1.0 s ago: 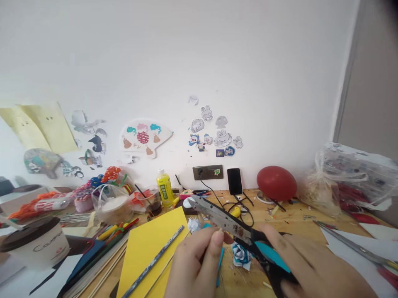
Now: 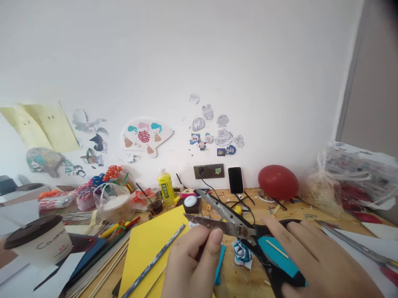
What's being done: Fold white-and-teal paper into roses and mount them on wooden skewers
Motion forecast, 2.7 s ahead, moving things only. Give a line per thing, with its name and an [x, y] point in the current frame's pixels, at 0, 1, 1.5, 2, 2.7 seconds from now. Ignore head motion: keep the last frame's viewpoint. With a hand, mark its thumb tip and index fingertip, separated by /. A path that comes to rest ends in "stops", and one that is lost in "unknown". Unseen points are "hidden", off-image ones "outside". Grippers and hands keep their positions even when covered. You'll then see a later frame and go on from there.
right hand: [285, 256]/[266, 221] [288, 254]/[266, 222] [283, 250]/[263, 216] [285, 251]/[263, 216] [279, 249]/[264, 214]

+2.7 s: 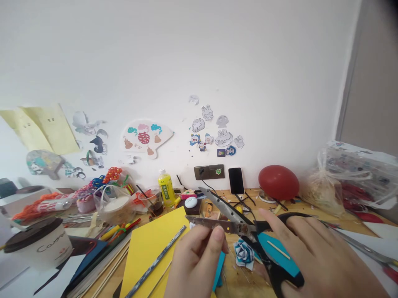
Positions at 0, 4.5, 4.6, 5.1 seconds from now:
left hand: [225, 223]/[221, 256] [218, 224]/[210, 262] [219, 223]/[210, 260] [219, 228]/[219, 270]
right hand: [280, 250]/[264, 214] [280, 270]/[260, 222] [281, 268]/[260, 222] [279, 259]/[259, 218]

